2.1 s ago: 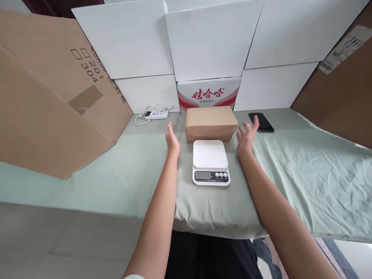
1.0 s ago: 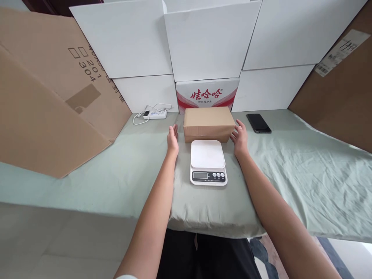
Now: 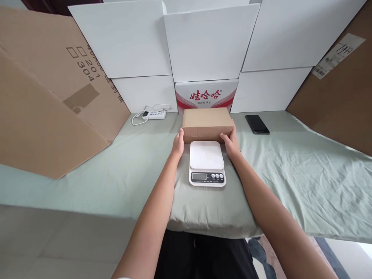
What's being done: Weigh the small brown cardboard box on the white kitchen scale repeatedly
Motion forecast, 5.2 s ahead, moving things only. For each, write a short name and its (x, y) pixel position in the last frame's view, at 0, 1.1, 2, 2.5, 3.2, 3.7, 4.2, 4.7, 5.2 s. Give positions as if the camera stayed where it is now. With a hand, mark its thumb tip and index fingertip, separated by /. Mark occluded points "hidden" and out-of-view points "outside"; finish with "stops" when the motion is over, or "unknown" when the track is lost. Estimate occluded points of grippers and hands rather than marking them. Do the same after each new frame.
small brown cardboard box: (208, 125) (214, 139) (212, 141) (212, 140) (212, 141) (212, 140) (214, 106) (207, 125) (207, 125)
right hand: (220, 134)/(228, 119) (232, 155)/(247, 134) (233, 156)/(243, 137) (234, 156)/(243, 136) (236, 155)/(243, 136) (237, 153)/(243, 134) (234, 125)/(248, 104) (228, 129)/(235, 117) (229, 131)/(233, 120)

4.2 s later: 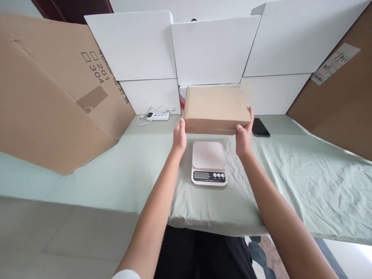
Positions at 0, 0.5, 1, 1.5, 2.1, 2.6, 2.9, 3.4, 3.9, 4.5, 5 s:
small brown cardboard box: (217, 109) (210, 127) (209, 127) (209, 125) (213, 141) (213, 145) (213, 145) (214, 143) (214, 143) (218, 118) (209, 126)
left hand: (180, 118)/(191, 117) (178, 125)/(185, 126) (179, 126)/(188, 125) (184, 127)/(191, 127) (178, 164)/(187, 156) (180, 159)/(190, 151) (180, 158)/(190, 148) (181, 155)/(190, 146) (180, 156)/(188, 147) (176, 128)/(190, 123) (185, 129)/(190, 129)
right hand: (236, 127)/(249, 108) (230, 131)/(237, 120) (230, 133)/(235, 122) (222, 135)/(233, 119) (232, 166)/(251, 143) (233, 162)/(246, 142) (233, 162)/(246, 141) (233, 159)/(246, 139) (239, 158)/(253, 139) (243, 134)/(253, 111) (221, 134)/(231, 120)

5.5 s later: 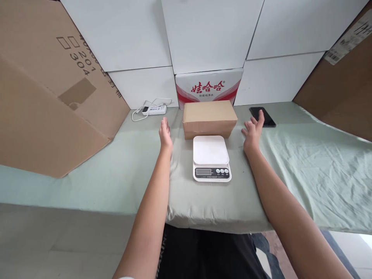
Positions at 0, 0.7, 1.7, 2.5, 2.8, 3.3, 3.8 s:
small brown cardboard box: (209, 119) (209, 118) (219, 132) stops
left hand: (159, 119)/(164, 115) (182, 122)/(190, 119) (181, 150)/(191, 134) (182, 151)/(192, 138) (173, 148)/(178, 131) (179, 149)/(191, 137) (177, 148)/(180, 131)
right hand: (248, 122)/(259, 109) (226, 126)/(225, 117) (239, 150)/(257, 124) (239, 149)/(253, 126) (248, 147)/(261, 124) (243, 148)/(252, 125) (247, 147)/(255, 123)

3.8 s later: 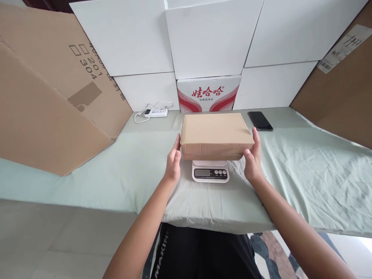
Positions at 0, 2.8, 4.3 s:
small brown cardboard box: (216, 136) (210, 122) (212, 138)
right hand: (243, 149)/(251, 127) (223, 129)/(233, 114) (243, 151)/(250, 131)

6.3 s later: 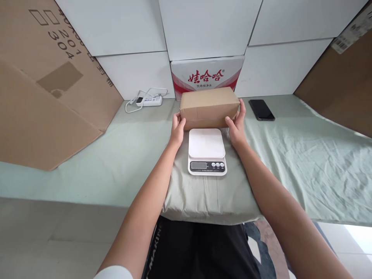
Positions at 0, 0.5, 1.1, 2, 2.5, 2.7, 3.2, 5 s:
small brown cardboard box: (209, 108) (210, 110) (209, 109) (210, 105) (214, 126) (213, 129) (213, 128) (209, 111)
left hand: (185, 115)/(184, 113) (179, 114)/(177, 112) (189, 119)/(188, 113) (188, 115)/(187, 106) (182, 151)/(183, 134) (182, 148)/(183, 132) (175, 144)/(170, 128) unknown
right hand: (226, 119)/(238, 97) (232, 120)/(242, 102) (225, 121)/(237, 103) (225, 120)/(241, 98) (236, 152)/(254, 124) (235, 151)/(250, 122) (255, 142)/(267, 118) (225, 120)/(236, 103)

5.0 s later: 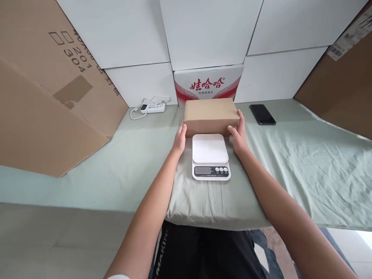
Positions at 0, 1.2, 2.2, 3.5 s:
small brown cardboard box: (211, 116) (211, 116) (211, 116) (213, 131)

